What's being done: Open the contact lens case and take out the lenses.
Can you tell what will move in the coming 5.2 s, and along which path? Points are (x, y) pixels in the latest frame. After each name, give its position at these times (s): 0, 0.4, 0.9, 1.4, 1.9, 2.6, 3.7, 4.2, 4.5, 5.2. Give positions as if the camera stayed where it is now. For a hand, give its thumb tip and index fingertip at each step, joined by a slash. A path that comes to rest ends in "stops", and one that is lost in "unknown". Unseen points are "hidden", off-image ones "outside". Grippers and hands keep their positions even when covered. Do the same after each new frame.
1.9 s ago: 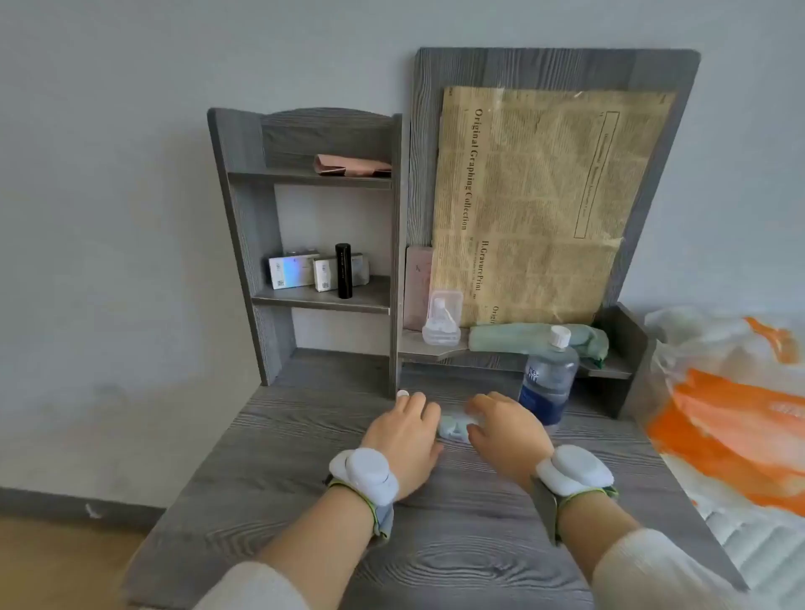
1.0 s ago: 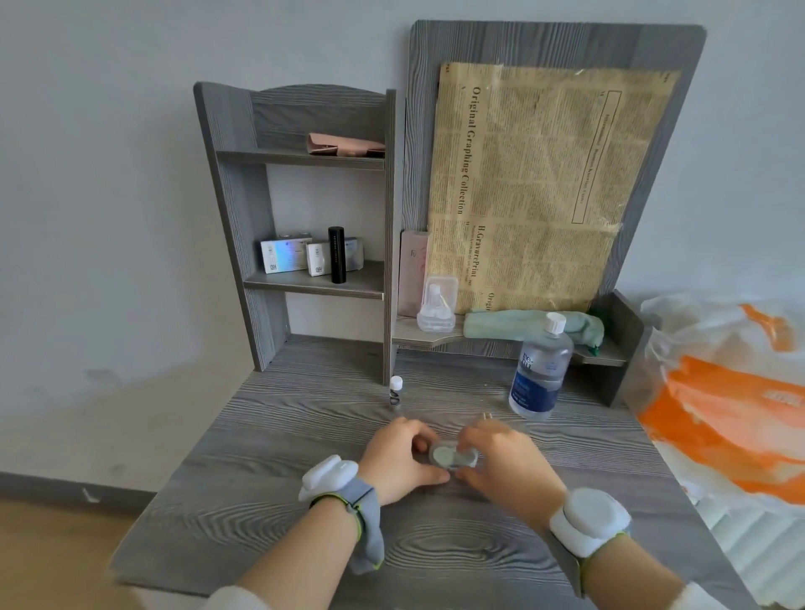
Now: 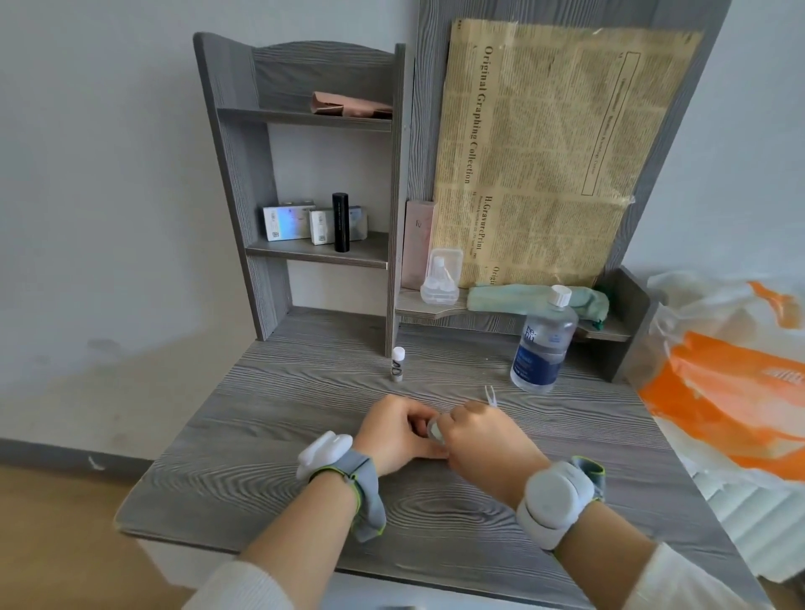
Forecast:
clear hinged plastic box: (435, 429) (440, 433) (437, 431) (447, 429) (447, 432) (455, 430) (455, 414) (459, 373) stops
twin-well contact lens case: hidden hidden hidden hidden (451, 439) (455, 436) (467, 403) (485, 389) (476, 397) (437, 438)
round green lens case cap: hidden hidden hidden hidden hidden (465, 437) (477, 403) (495, 388) (485, 395) (448, 436)
round green lens case cap: hidden hidden hidden hidden (441, 429) (444, 431) (457, 396) (476, 383) (466, 394) (426, 436)
left hand: (452, 446)/(447, 428) (449, 448)/(445, 428) (450, 446)/(440, 433) (450, 443)/(451, 429) (448, 454)/(442, 423) (451, 454)/(439, 422) (454, 434)/(443, 408) (460, 388)/(447, 379) (449, 395)/(448, 374) (440, 447)/(433, 421)
right hand: (457, 429)/(446, 420) (452, 430)/(448, 426) (449, 430)/(443, 412) (455, 431)/(459, 420) (455, 412)/(453, 403) (468, 397)/(462, 397) (468, 409)/(466, 395) (486, 390)/(485, 380) (480, 394)/(477, 384) (436, 443)/(444, 425)

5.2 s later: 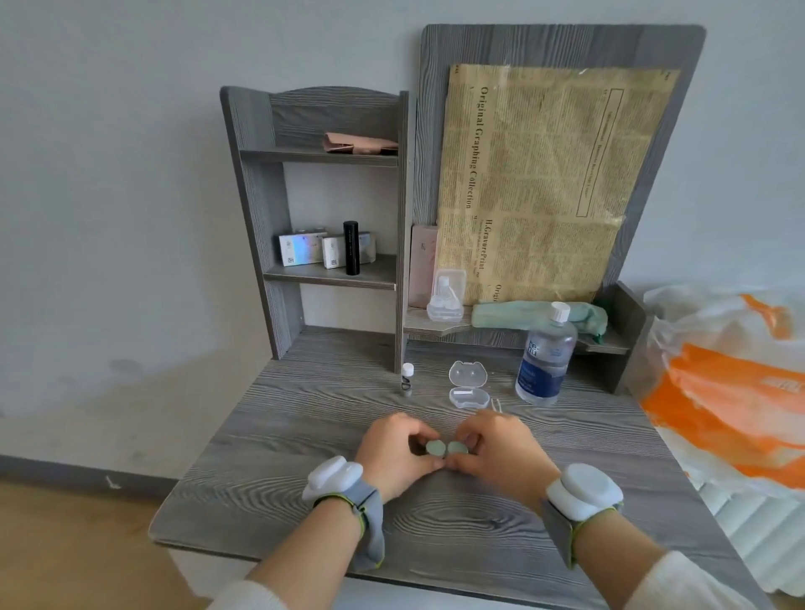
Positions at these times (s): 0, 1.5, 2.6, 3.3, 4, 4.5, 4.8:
round green lens case cap: (457, 448) (456, 450) (480, 431) (480, 443) hidden hidden hidden
right hand: (445, 455)/(452, 438) (457, 449)/(440, 421) (479, 437)/(474, 427) (490, 429)/(472, 424) (453, 449)/(447, 437) stops

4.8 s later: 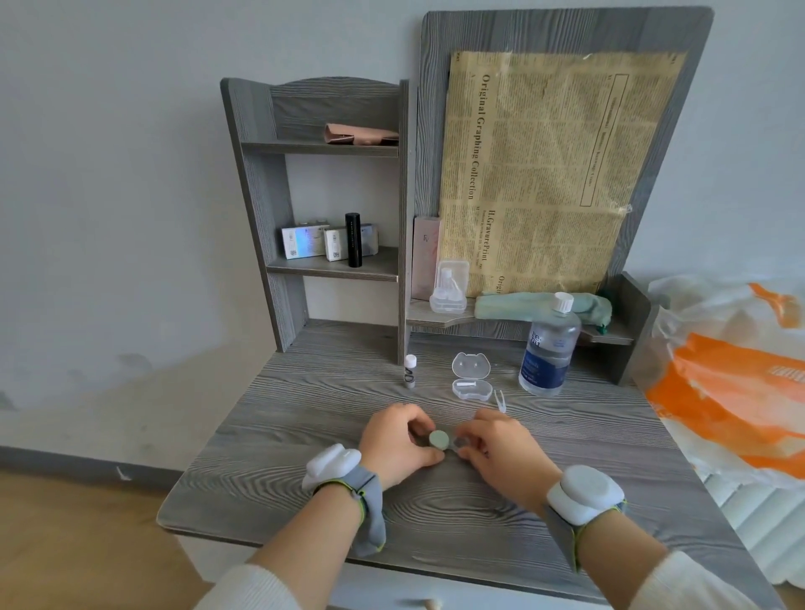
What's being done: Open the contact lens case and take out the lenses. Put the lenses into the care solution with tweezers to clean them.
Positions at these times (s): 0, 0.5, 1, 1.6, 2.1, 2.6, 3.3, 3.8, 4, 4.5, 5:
round green lens case cap: (439, 439) (438, 439) (427, 414) (421, 419) stops
small glass lens vial: (409, 377) (409, 377) (409, 377) (409, 377) (409, 377) (408, 376) (418, 386) (416, 427) stops
small white vial cap: (410, 361) (410, 361) (410, 361) (410, 361) (410, 361) (410, 362) (425, 373) (419, 420) (420, 421) (415, 417) (413, 417)
left hand: (446, 453)/(438, 428) (442, 445)/(457, 426) (438, 427)/(433, 408) (428, 427)/(424, 404) (405, 396)/(400, 382) (421, 381)/(409, 363) (437, 393)/(431, 389) (432, 435)/(422, 428) (434, 435)/(426, 430) (433, 434)/(425, 433) (430, 433)/(422, 441)
right hand: (456, 438)/(453, 431) (458, 438)/(447, 428) (457, 437)/(455, 429) (458, 440)/(453, 430) (481, 415)/(458, 394) (441, 370)/(431, 361) (421, 371)/(422, 364) (410, 403)/(418, 406) (413, 404)/(421, 407) (412, 402)/(418, 406) (415, 406)/(413, 412)

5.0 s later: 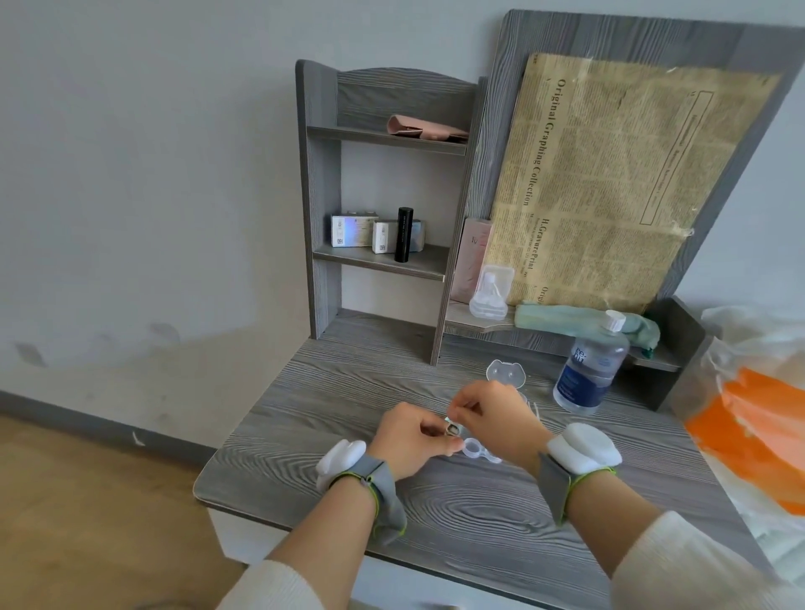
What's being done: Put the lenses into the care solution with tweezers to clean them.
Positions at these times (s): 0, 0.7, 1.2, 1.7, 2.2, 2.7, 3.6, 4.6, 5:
small white vial cap: (449, 420) (460, 422) (459, 417) (461, 419) (460, 417) (461, 420) (479, 399) (518, 442) (518, 442)
left hand: (466, 438)/(456, 445) (465, 439)/(454, 433) (465, 440)/(455, 436) (466, 441)/(457, 437) (465, 442)/(454, 435) (466, 441)/(452, 432) (462, 439)/(452, 430) (459, 440)/(451, 422) (458, 437)/(451, 421)
right hand: (452, 409)/(448, 415) (450, 406)/(466, 413) (468, 407)/(451, 413) (452, 403)/(461, 413) (463, 405)/(448, 409) (457, 408)/(455, 413) (480, 396)/(475, 394) (551, 426)/(541, 409) (538, 425)/(538, 426)

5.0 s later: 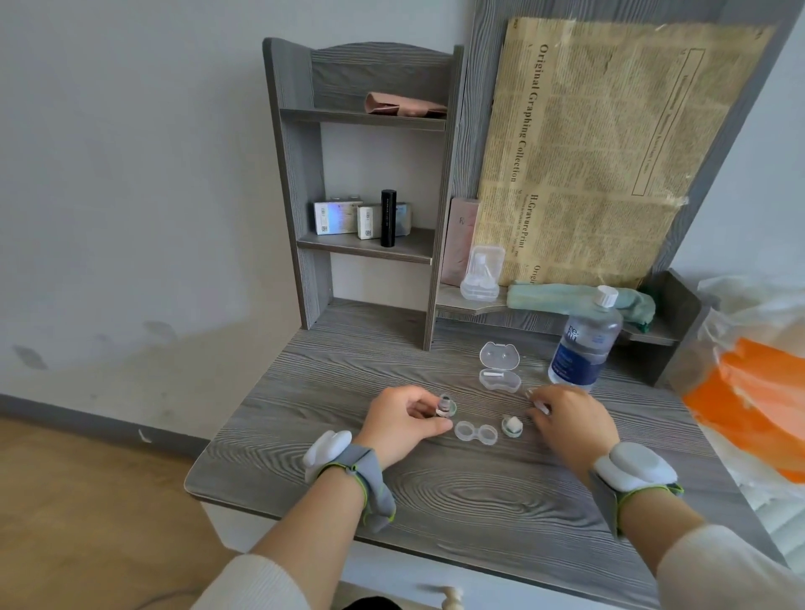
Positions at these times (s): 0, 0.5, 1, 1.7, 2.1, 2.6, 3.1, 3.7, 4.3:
small translucent tweezers: (536, 402) (509, 390) (479, 376) (449, 390) (444, 398) stops
right hand: (532, 405)/(533, 406) (546, 400)/(546, 402) (487, 373)/(484, 374) (456, 384)/(451, 380) (448, 383)/(447, 382) (448, 380)/(448, 383) (449, 393)/(449, 388) (458, 381)/(447, 392) (462, 381)/(454, 392)

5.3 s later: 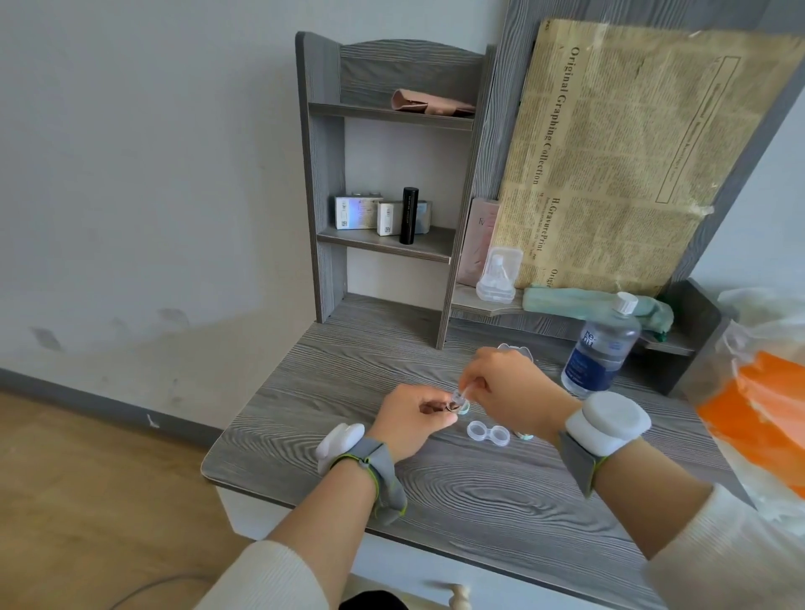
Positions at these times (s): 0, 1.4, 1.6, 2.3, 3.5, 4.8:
small translucent tweezers: (460, 394) (504, 410) (506, 420) (494, 422) (498, 425) (508, 423)
right hand: (471, 376)/(459, 387) (517, 391)/(509, 398) (518, 401)/(510, 407) (500, 414)/(494, 420) (505, 408)/(500, 410) (518, 416)/(507, 419)

